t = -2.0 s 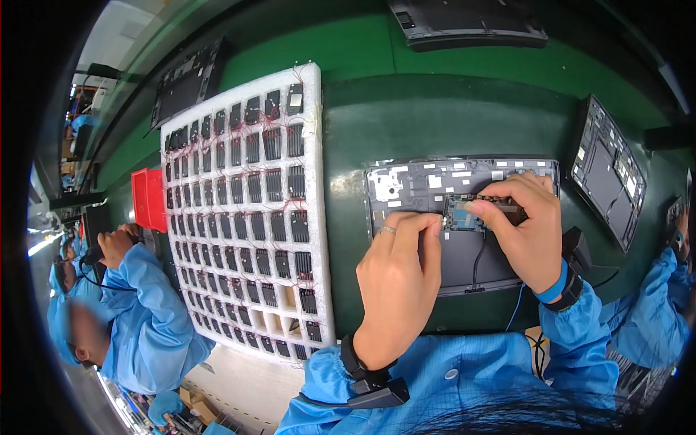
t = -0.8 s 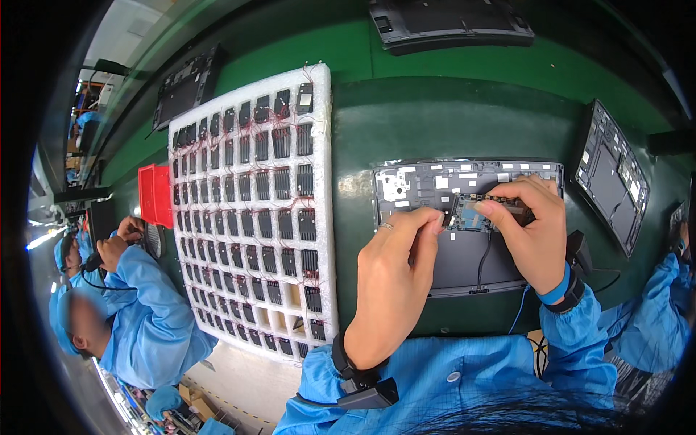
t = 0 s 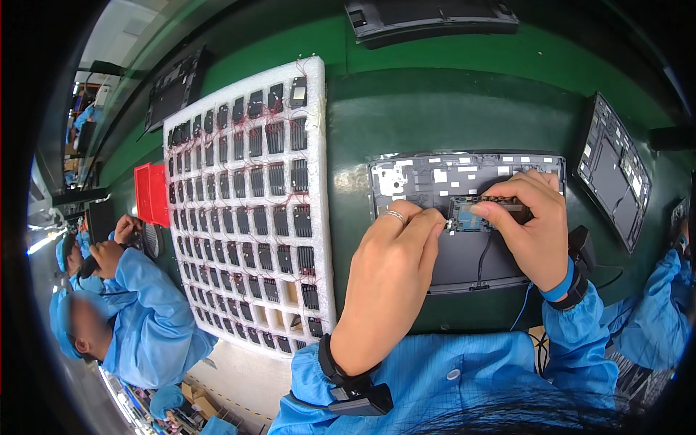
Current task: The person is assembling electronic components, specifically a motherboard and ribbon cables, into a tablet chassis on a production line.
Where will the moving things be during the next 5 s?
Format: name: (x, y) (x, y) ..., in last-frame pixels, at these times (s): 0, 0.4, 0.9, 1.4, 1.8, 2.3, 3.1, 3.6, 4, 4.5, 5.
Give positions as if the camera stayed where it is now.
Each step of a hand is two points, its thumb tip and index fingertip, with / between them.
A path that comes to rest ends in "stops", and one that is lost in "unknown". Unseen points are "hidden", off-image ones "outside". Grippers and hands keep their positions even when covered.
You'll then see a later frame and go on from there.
shielded motherboard: (488, 213) (488, 213) (489, 212) (489, 212) (488, 212) (489, 204) (504, 209) (504, 209) (504, 209) (504, 209) (497, 212)
grey tablet chassis: (431, 15) (431, 15) (431, 15) (431, 15) (431, 15) (431, 15) (377, 3) outside (619, 160) (621, 171) (621, 171)
left hand: (432, 229)/(432, 216) (433, 229)/(433, 216) (430, 229)/(432, 213) (427, 225)/(432, 210) (429, 229)/(436, 215) (431, 219)/(435, 206) (347, 66)/(305, 18) (360, 6)/(364, 8) (583, 156)/(557, 117) (510, 149)/(493, 99) (452, 254)/(453, 208)
right hand: (477, 212)/(490, 200) (476, 211)/(490, 201) (477, 209)/(489, 199) (479, 207)/(489, 198) (478, 208)/(488, 198) (478, 198)/(490, 192) (541, 189)/(551, 160) (594, 253)/(593, 229) (638, 256)/(639, 236) (590, 250)/(596, 238) (484, 230)/(485, 188)

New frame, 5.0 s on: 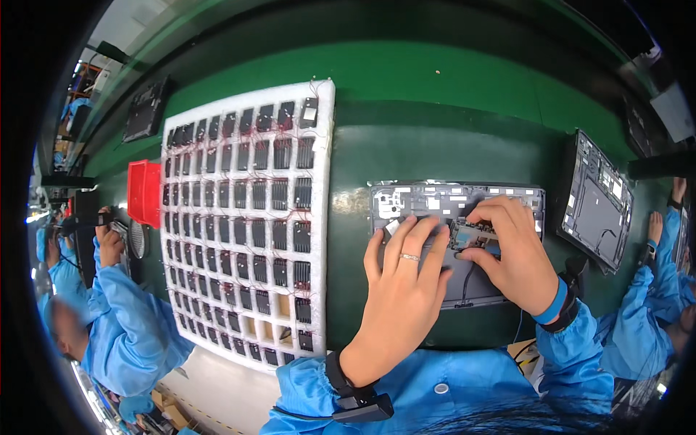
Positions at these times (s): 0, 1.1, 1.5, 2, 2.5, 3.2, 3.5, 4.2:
shielded motherboard: (483, 237) (467, 240) (465, 240) (459, 240) (460, 240) (455, 245) (458, 240) (462, 237)
left hand: (441, 274)/(444, 232) (440, 262)/(444, 246) (440, 262)/(444, 243) (437, 263)/(441, 246) (441, 265)/(440, 242) (431, 267)/(441, 246) (438, 262)/(444, 241) (443, 262)/(445, 238)
right hand: (470, 252)/(474, 215) (457, 259)/(458, 217) (454, 260)/(455, 218) (455, 257)/(448, 216) (458, 257)/(451, 217) (444, 260)/(446, 232) (459, 258)/(451, 216) (467, 253)/(449, 212)

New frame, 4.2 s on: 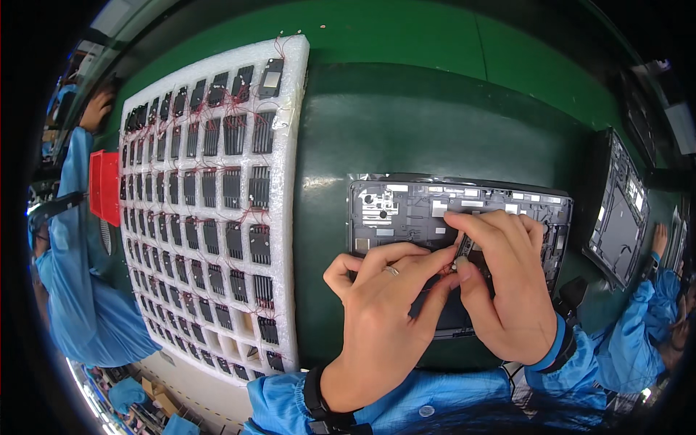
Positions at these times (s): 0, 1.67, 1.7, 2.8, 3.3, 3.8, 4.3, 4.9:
shielded motherboard: (470, 252) (485, 232) (481, 230) (481, 226) stops
left hand: (441, 280)/(446, 251) (435, 254)/(429, 218) (430, 250)/(423, 216) (435, 238)/(436, 214) (426, 238)/(437, 196) (425, 238)/(447, 199) (430, 284)/(450, 228) (454, 299)/(476, 240)
right hand: (474, 272)/(455, 219) (467, 329)/(470, 302) (455, 333)/(456, 307) (514, 259)/(540, 222) (526, 257)/(538, 210) (516, 250)/(515, 207) (488, 268)/(493, 218) (534, 193)/(541, 188)

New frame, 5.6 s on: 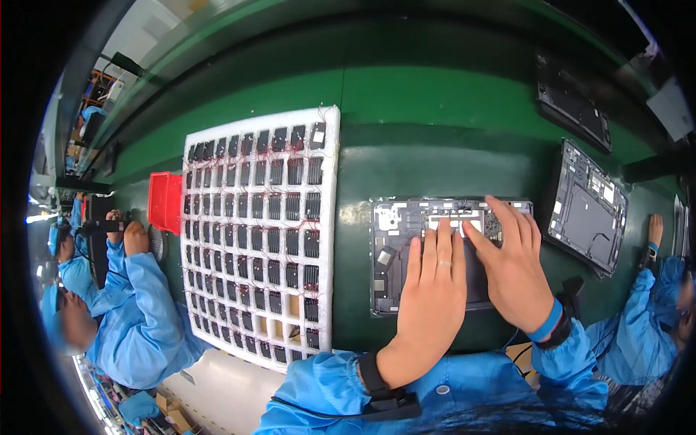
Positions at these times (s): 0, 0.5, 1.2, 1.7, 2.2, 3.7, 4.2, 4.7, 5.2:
grey tablet chassis: (452, 257) (443, 176) (305, 71) stops
shielded motherboard: (463, 225) (450, 140) (306, 51) stops
grey tablet chassis: (573, 103) (573, 103) (556, 95) (564, 88) (452, 234) (442, 250) stops
shielded motherboard: hidden hidden (555, 81) (563, 71) (459, 185) (451, 217) stops
left hand: (452, 276)/(451, 234) (433, 228)/(457, 190) (514, 96)/(481, 74) (505, 88)/(485, 70) (378, 296)/(358, 266) (359, 354)/(362, 350) (388, 300)/(411, 287) (413, 311)/(410, 300) (418, 313)/(420, 299)
right hand: (493, 258)/(474, 224) (606, 293)/(614, 253) (589, 128)/(595, 129) (603, 134)/(606, 129) (536, 278)/(543, 256) (388, 348)/(380, 333) (418, 321)/(422, 309) (449, 309)/(454, 269) (437, 299)/(438, 292)

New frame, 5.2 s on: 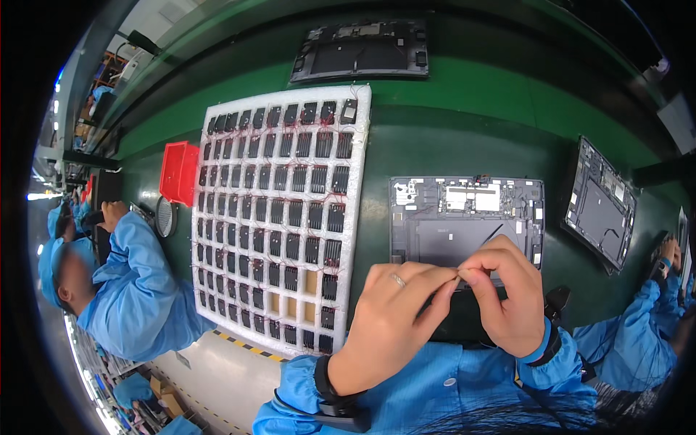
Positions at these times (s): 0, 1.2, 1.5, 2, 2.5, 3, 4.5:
shielded motherboard: (477, 198) (474, 202) (477, 202) (446, 199) (482, 206) stops
left hand: (445, 287)/(449, 271) (422, 208)/(419, 209) (423, 208)/(421, 207) (392, 187)/(394, 193) (438, 215)/(435, 213) (439, 214)/(436, 214) (451, 221)/(449, 201)
right hand: (465, 273)/(467, 264) (472, 226)/(477, 193) (480, 221)/(482, 187) (436, 208)/(443, 182) (468, 205)/(472, 191) (462, 207)/(470, 190) (466, 203)/(475, 189)

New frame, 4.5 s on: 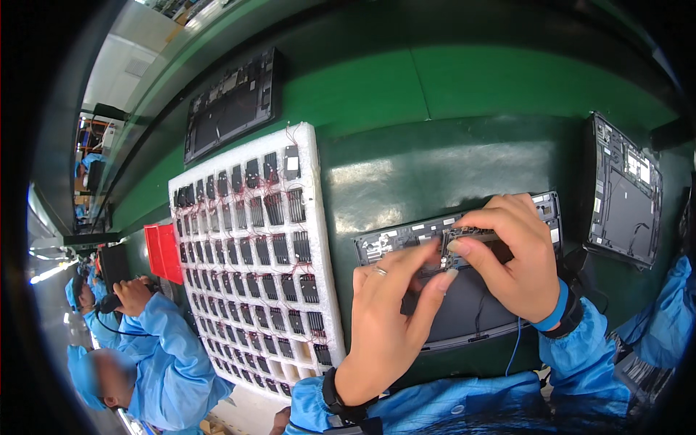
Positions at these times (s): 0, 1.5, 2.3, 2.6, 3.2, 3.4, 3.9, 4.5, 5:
shielded motherboard: (474, 248) (463, 259) (482, 258) (481, 244) (472, 239) (467, 237) (471, 240) stops
left hand: (441, 273)/(434, 251) (445, 276)/(432, 262) (439, 274)/(434, 262) (436, 267)/(428, 240) (439, 260)/(425, 221) (439, 260)/(419, 223) (426, 254)/(410, 231) (436, 258)/(426, 235) (438, 283)/(457, 246)
right hand: (456, 249)/(465, 229) (478, 268)/(449, 228) (519, 266)/(534, 245) (525, 250)/(547, 200) (517, 245)/(513, 208) (514, 246)/(511, 212) (516, 248)/(510, 212) (516, 246)/(511, 211) (518, 258)/(493, 222)

